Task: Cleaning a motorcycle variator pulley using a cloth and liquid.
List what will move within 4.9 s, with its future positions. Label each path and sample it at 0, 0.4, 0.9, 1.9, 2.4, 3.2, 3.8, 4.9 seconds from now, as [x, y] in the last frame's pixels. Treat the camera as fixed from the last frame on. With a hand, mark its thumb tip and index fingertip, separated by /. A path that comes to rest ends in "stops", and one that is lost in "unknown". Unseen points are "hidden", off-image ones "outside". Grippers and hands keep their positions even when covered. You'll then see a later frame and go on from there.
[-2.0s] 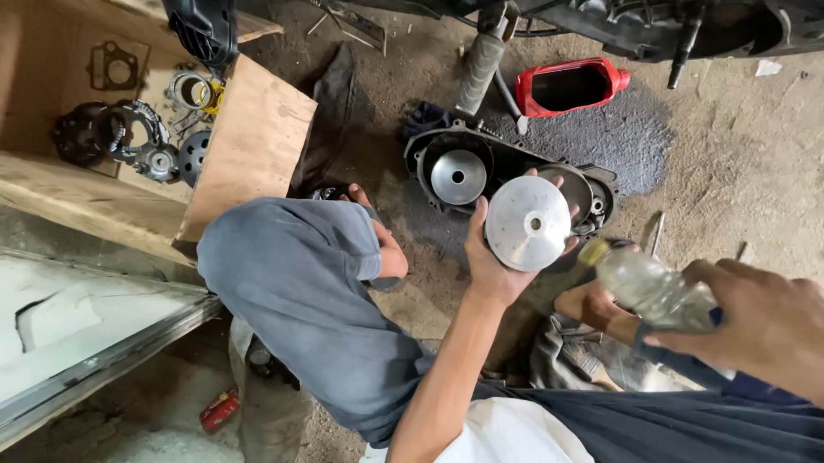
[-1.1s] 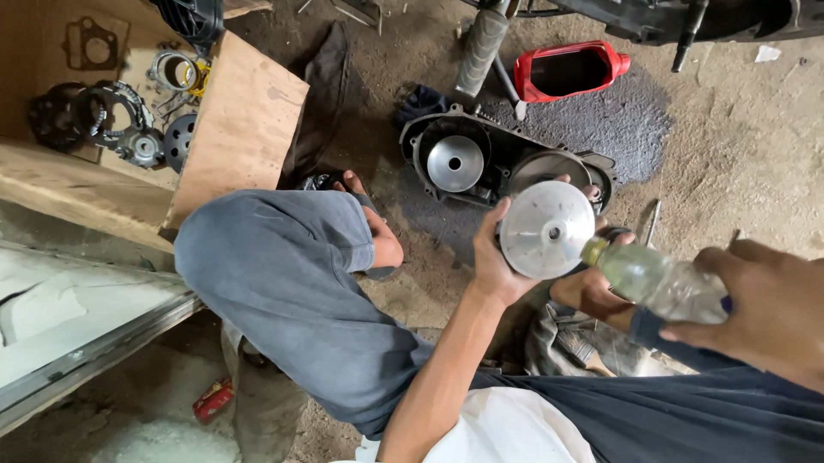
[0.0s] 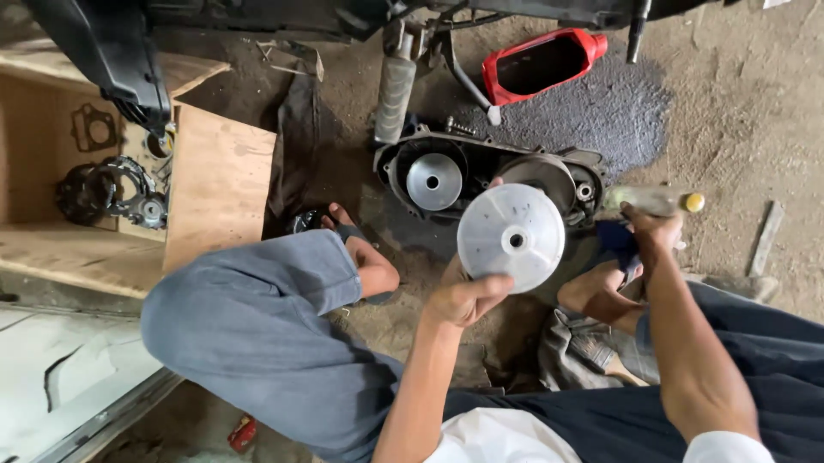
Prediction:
silver variator pulley: [511, 238] [515, 245] [499, 232] [495, 248] [507, 251] [516, 260] [514, 266] [500, 259]
dark blue cloth: [618, 239] [610, 248] [590, 242] [596, 286] [584, 271] [577, 270] [633, 257] [536, 263]
left hand: [506, 286]/[496, 193] [491, 256]/[506, 198] [417, 207]/[487, 180] [434, 211]/[502, 179] [446, 218]/[521, 187] [461, 232]/[535, 191] [444, 231]/[532, 187] [445, 236]/[509, 190]
right hand: [633, 203]/[661, 209] [608, 228]/[651, 221] [615, 225]/[609, 214] [665, 288]/[640, 247] [608, 276]/[597, 255] [554, 311]/[552, 284] [709, 271]/[671, 253] [509, 345]/[510, 305]

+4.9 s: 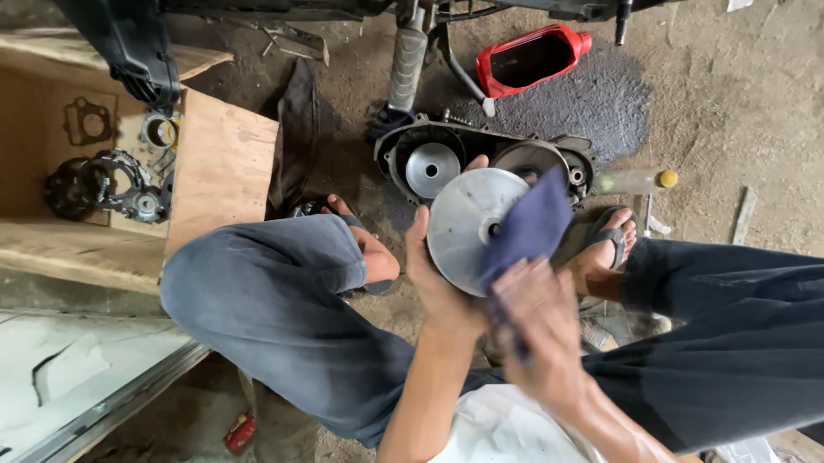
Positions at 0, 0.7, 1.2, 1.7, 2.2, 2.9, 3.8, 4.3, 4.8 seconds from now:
silver variator pulley: [482, 231] [468, 232] [486, 234] [471, 229] [486, 240] [510, 250] [505, 257] [496, 258] [493, 250]
dark blue cloth: [525, 238] [515, 250] [544, 234] [578, 256] [527, 264] [565, 224] [542, 224] [541, 229] [555, 218]
left hand: [425, 212]/[488, 163] [410, 214]/[472, 162] [422, 215]/[479, 164] [402, 206]/[473, 156] [431, 215]/[500, 172] [482, 205]/[508, 192] [455, 220]/[497, 204] [435, 219]/[474, 204] [431, 216]/[503, 177]
right hand: [503, 321]/[500, 281] [504, 321]/[499, 284] [525, 296]/[525, 265] [574, 303]/[605, 267] [526, 313]/[522, 268] [550, 286]/[551, 239] [546, 272]/[542, 229] [546, 287]/[536, 233] [558, 285]/[555, 234]

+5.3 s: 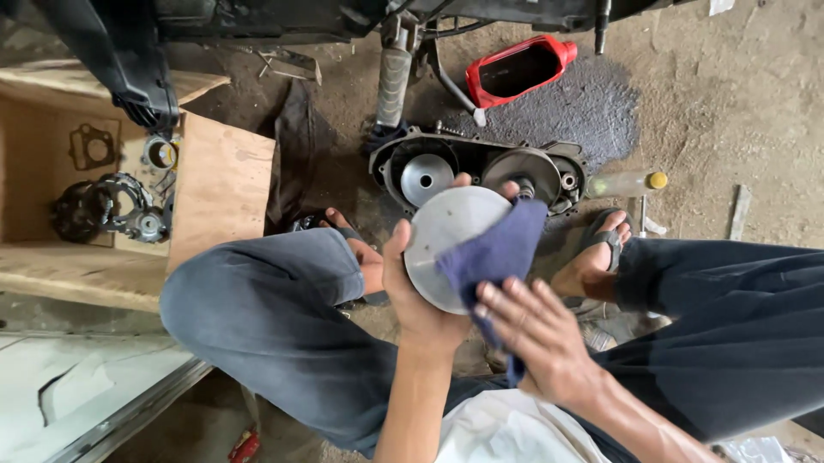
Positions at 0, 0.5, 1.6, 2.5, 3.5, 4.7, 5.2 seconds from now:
silver variator pulley: [461, 247] [461, 247] [479, 254] [480, 256] [487, 265] stops
dark blue cloth: [498, 261] [498, 261] [522, 224] [504, 227] [513, 229] [590, 292] [580, 238]
left hand: [406, 228]/[465, 183] [402, 230]/[464, 179] [412, 208]/[468, 183] [429, 231]/[478, 201] [433, 240]/[463, 224] [419, 247]/[481, 196] [421, 246]/[488, 192]
right hand: [505, 338]/[488, 299] [501, 336]/[489, 298] [524, 297]/[511, 252] [515, 292]/[502, 244] [515, 304]/[503, 252] [667, 269]/[629, 247] [558, 291]/[570, 241]

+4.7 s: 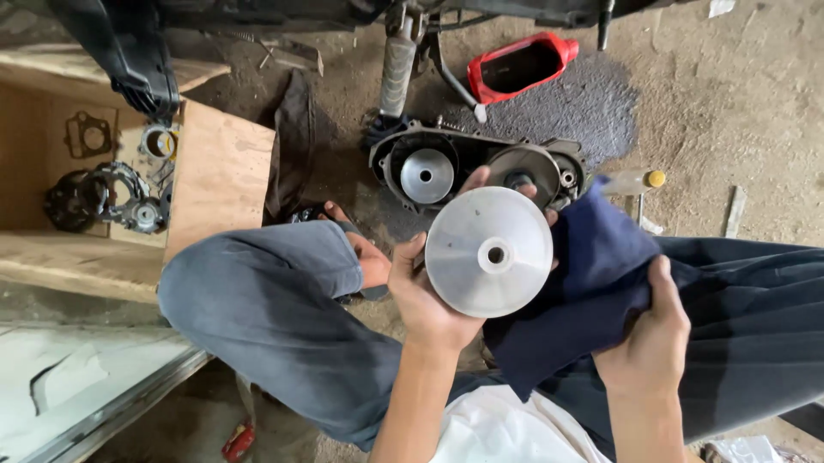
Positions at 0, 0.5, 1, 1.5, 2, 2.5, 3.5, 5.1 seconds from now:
silver variator pulley: [489, 252] [486, 250] [468, 226] [471, 245] [460, 239] [443, 222] [459, 220] [467, 228]
dark blue cloth: [586, 286] [577, 231] [502, 252] [521, 224] [497, 255] [464, 250] [475, 258] [579, 244]
left hand: [418, 236]/[481, 188] [421, 235]/[487, 183] [411, 231]/[474, 187] [405, 224]/[474, 183] [406, 221]/[468, 181] [388, 224]/[447, 181] [408, 231]/[461, 192] [404, 216]/[471, 163]
right hand: [662, 263]/[624, 241] [555, 284]/[568, 234] [485, 343]/[470, 302] [526, 311]/[502, 255] [482, 337]/[468, 300] [453, 340]/[439, 292] [464, 336]/[452, 292] [564, 287]/[596, 258]

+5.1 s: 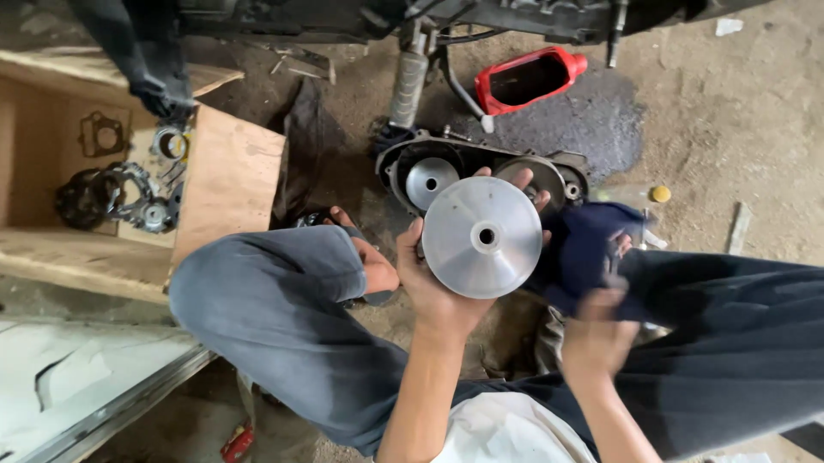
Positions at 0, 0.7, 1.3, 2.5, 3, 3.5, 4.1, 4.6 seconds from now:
silver variator pulley: [482, 237] [490, 238] [472, 238] [477, 253] [491, 256] [509, 251] [510, 244] [506, 250]
dark blue cloth: [590, 257] [518, 280] [482, 317] [492, 318] [509, 303] [508, 316] [506, 307] [515, 317]
left hand: [420, 223]/[489, 173] [429, 215]/[490, 187] [411, 220]/[461, 191] [414, 238]/[477, 187] [423, 242]/[485, 188] [441, 241]/[504, 191] [454, 234]/[511, 193] [446, 238]/[501, 197]
right hand: [573, 299]/[607, 272] [496, 338]/[483, 304] [478, 344]/[469, 297] [476, 356]/[472, 303] [505, 345]/[509, 286] [491, 365]/[480, 311] [481, 345]/[468, 296] [519, 337]/[513, 285]

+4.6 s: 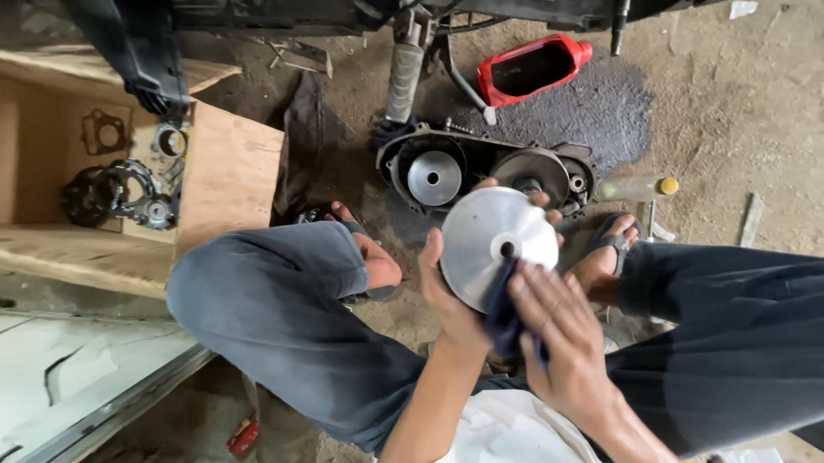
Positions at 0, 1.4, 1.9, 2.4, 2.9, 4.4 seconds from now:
silver variator pulley: [498, 248] [482, 248] [491, 250] [495, 264] [499, 271] [500, 277]
dark blue cloth: [509, 315] [581, 268] [588, 262] [552, 226] [562, 267] [545, 260]
left hand: [437, 237]/[492, 194] [419, 219]/[478, 177] [429, 225]/[506, 185] [443, 236]/[510, 203] [440, 240]/[511, 216] [445, 254]/[476, 246]
right hand: [514, 336]/[506, 283] [625, 262]/[617, 223] [627, 262]/[607, 237] [528, 307]/[530, 257] [550, 302]/[564, 253] [540, 299]/[539, 244]

